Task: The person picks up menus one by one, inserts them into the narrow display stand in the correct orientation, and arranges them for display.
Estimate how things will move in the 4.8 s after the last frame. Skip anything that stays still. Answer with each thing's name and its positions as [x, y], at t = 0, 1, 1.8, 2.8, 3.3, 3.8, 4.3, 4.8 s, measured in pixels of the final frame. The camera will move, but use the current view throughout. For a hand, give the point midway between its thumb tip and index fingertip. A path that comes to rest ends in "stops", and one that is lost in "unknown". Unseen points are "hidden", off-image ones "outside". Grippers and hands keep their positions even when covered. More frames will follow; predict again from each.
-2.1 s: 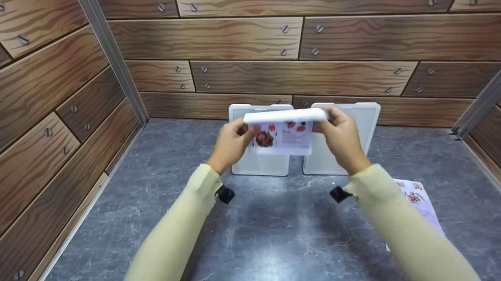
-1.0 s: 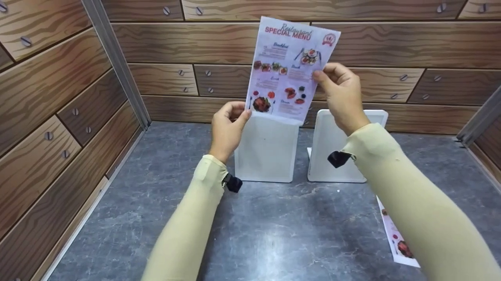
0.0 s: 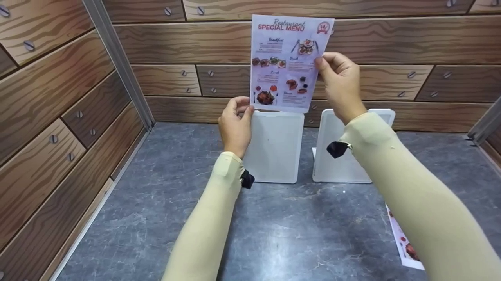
printed special menu sheet: [287, 65] [292, 63] [290, 67] [281, 70] stops
right hand: [318, 66] [323, 63] [321, 67] [314, 71] [316, 71] [308, 77] [308, 69] [303, 72]

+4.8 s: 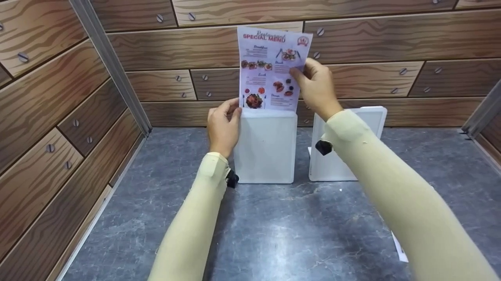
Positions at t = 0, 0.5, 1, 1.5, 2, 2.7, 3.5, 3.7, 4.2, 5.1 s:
printed special menu sheet: [271, 71] [272, 77] [266, 89] [267, 97] [266, 100] [263, 111] [265, 120] [265, 123] [265, 127] [263, 135]
left hand: [248, 109] [246, 114] [243, 106] [244, 111] [244, 116] [244, 113] [245, 111] [244, 114] [245, 116] [243, 118]
right hand: [294, 73] [295, 79] [288, 87] [298, 87] [297, 97] [295, 98] [297, 100] [295, 102] [295, 109] [293, 110]

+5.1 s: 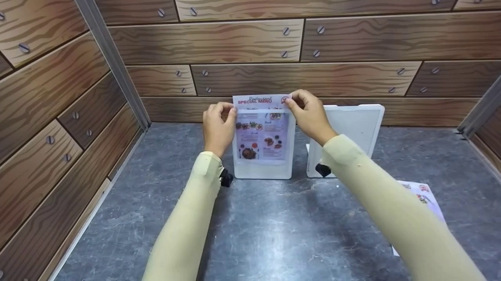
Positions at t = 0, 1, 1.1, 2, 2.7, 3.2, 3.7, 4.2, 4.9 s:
printed special menu sheet: [262, 130] [263, 135] [263, 136] [264, 139] [264, 143] stops
left hand: [243, 114] [243, 112] [242, 113] [249, 112] [253, 117] [254, 119] [256, 122] [268, 139] [275, 148]
right hand: [293, 107] [292, 105] [291, 107] [291, 110] [292, 115] [295, 116] [310, 122] [342, 144] [377, 154]

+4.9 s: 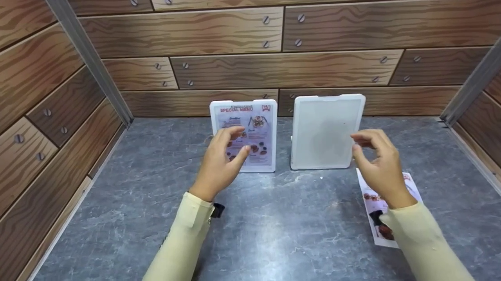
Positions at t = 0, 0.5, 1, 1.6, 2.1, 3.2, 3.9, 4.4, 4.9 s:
printed special menu sheet: [391, 207] [391, 207] [391, 207] [391, 207] [391, 207] [391, 207] [391, 207] [403, 207] [407, 202]
left hand: [255, 141] [255, 146] [230, 137] [227, 148] [229, 155] [228, 157] [228, 141] [266, 159] [299, 184]
right hand: [357, 144] [359, 150] [362, 152] [365, 159] [363, 164] [384, 171] unknown

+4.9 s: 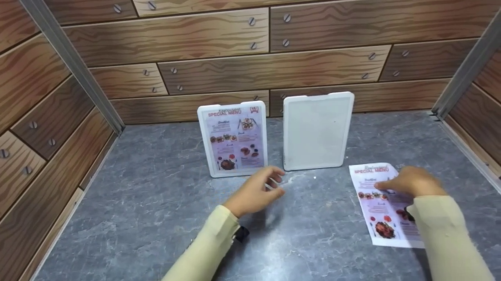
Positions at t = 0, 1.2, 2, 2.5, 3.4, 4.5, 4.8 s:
printed special menu sheet: [387, 205] [375, 205] [357, 179] [336, 172] [302, 189] [298, 173] [314, 157]
left hand: [292, 185] [305, 189] [298, 180] [293, 175] [289, 182] [286, 172] [287, 167]
right hand: [393, 189] [390, 177] [376, 152] [364, 149] [333, 166] [326, 169] [342, 156]

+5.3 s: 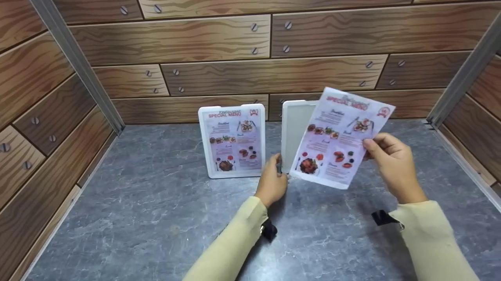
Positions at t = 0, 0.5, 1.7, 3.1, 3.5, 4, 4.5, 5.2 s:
printed special menu sheet: [337, 140] [332, 146] [328, 149] [309, 160] [307, 161] [308, 160] [305, 166] [303, 176]
left hand: [288, 166] [289, 155] [284, 156] [291, 178] [288, 169] [286, 164] [286, 163] [283, 154]
right hand: [367, 146] [361, 147] [357, 149] [338, 159] [333, 163] stops

